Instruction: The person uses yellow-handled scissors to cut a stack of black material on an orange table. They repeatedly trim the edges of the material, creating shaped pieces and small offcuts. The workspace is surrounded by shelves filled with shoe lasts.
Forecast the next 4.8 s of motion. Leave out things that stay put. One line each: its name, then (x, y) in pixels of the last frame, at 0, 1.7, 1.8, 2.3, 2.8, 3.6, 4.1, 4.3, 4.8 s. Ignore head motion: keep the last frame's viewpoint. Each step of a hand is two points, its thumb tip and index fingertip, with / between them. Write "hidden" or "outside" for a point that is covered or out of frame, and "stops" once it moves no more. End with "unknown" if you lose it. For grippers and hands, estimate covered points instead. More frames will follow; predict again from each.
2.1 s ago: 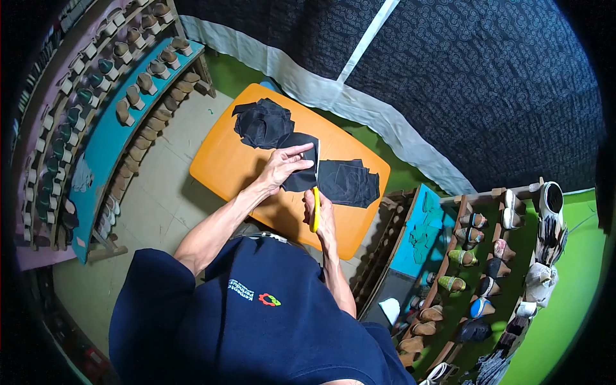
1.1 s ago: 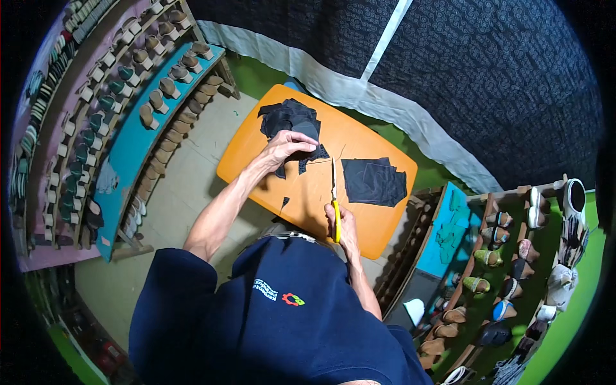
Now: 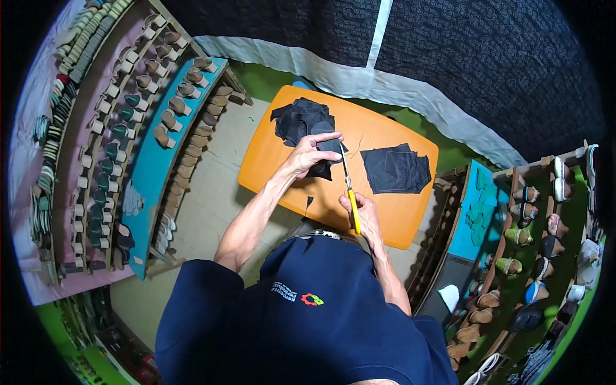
black fabric piece: (325, 152) (323, 158) (325, 158) (326, 161) (327, 162) (335, 164) (335, 163) (334, 162) (328, 160)
left hand: (338, 157)/(341, 135) (327, 166)/(332, 158) (329, 166)/(334, 159) (329, 171)/(336, 164) (331, 169)/(337, 162) (340, 166)/(343, 154) (341, 165)/(346, 150) (339, 163)/(344, 147) (333, 163)/(340, 147)
right hand: (339, 199)/(349, 210) (344, 200)/(342, 212) (343, 198)/(341, 210) (346, 197)/(342, 210) (348, 195)/(348, 211) (354, 188)/(346, 206) stops

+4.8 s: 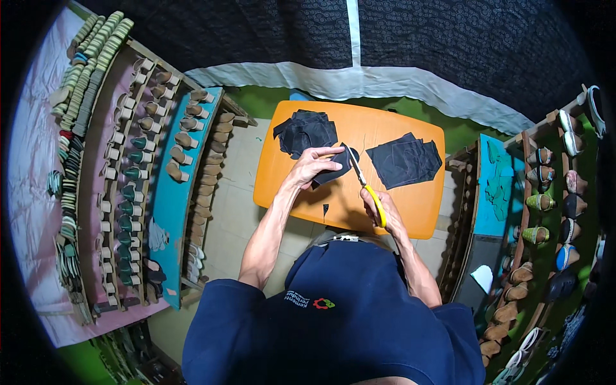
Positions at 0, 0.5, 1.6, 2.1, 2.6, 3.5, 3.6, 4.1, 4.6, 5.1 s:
black fabric piece: (333, 166) (336, 165) (331, 144) (334, 146) (332, 146) (331, 160) (333, 162) (338, 171) stops
left hand: (338, 168)/(342, 151) (337, 167)/(338, 143) (340, 159)/(339, 138) (343, 161)/(342, 139) (340, 159)/(338, 138) (333, 163)/(339, 144) (332, 165)/(340, 146) (337, 175)/(348, 155) (339, 167)/(347, 151) (337, 164)/(345, 149)
right hand: (362, 191)/(370, 209) (363, 189)/(374, 200) (355, 203)/(360, 214) (351, 202)/(361, 212) (350, 204)/(364, 215) (354, 208)/(370, 218) (356, 210)/(370, 220) (359, 207)/(366, 220) stops

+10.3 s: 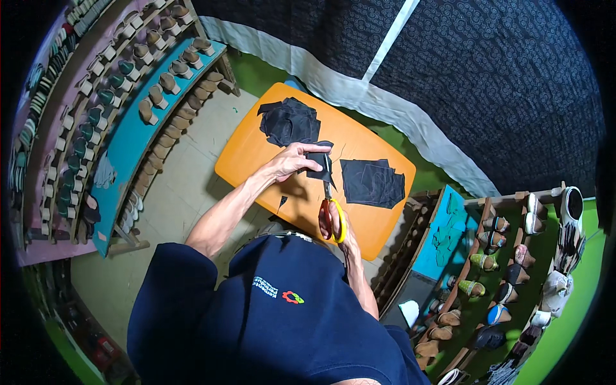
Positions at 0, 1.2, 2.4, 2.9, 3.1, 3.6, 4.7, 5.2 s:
yellow-handled scissors: (328, 195) (330, 192) (330, 194) (328, 199) (323, 211) (329, 218) (347, 254) (342, 261)
black fabric piece: (317, 163) (321, 165) (321, 172) (319, 180) (313, 173) (276, 114) hidden hidden
large speckled black offcut: hidden hidden (315, 153) (315, 153) (315, 153) (315, 153) (309, 181) hidden
curved black offcut: hidden hidden hidden hidden (329, 190) (329, 190) (313, 208) hidden
left hand: (318, 167)/(329, 151) (325, 169)/(327, 146) (323, 174)/(324, 153) (323, 188)/(323, 165) (317, 179)/(312, 154) (287, 116)/(271, 99) (310, 203)/(316, 187) (295, 210)/(297, 201)
right hand: (331, 201)/(324, 217) (326, 198)/(327, 215) (322, 198)/(323, 214) (321, 204)/(323, 220) (315, 219)/(323, 234) (320, 228)/(332, 242) (337, 257)/(342, 275) (333, 265)/(339, 282)

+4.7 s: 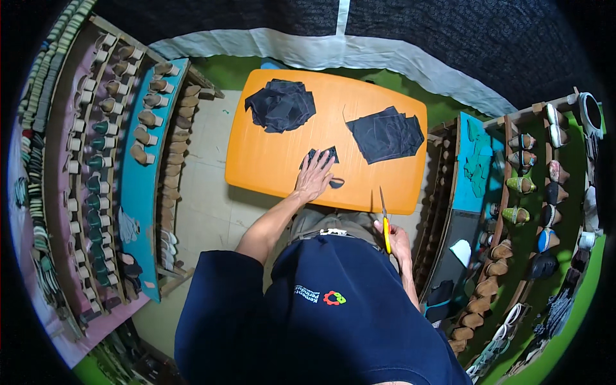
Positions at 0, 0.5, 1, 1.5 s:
yellow-handled scissors: (385, 217) (382, 225) (401, 239) (418, 220)
left hand: (331, 177)/(332, 158) (319, 190)/(318, 179) (340, 137)/(335, 119) (374, 230)/(374, 226)
right hand: (376, 224)/(386, 239) (375, 233)/(385, 247) (395, 244)/(398, 258) (416, 228)/(420, 236)

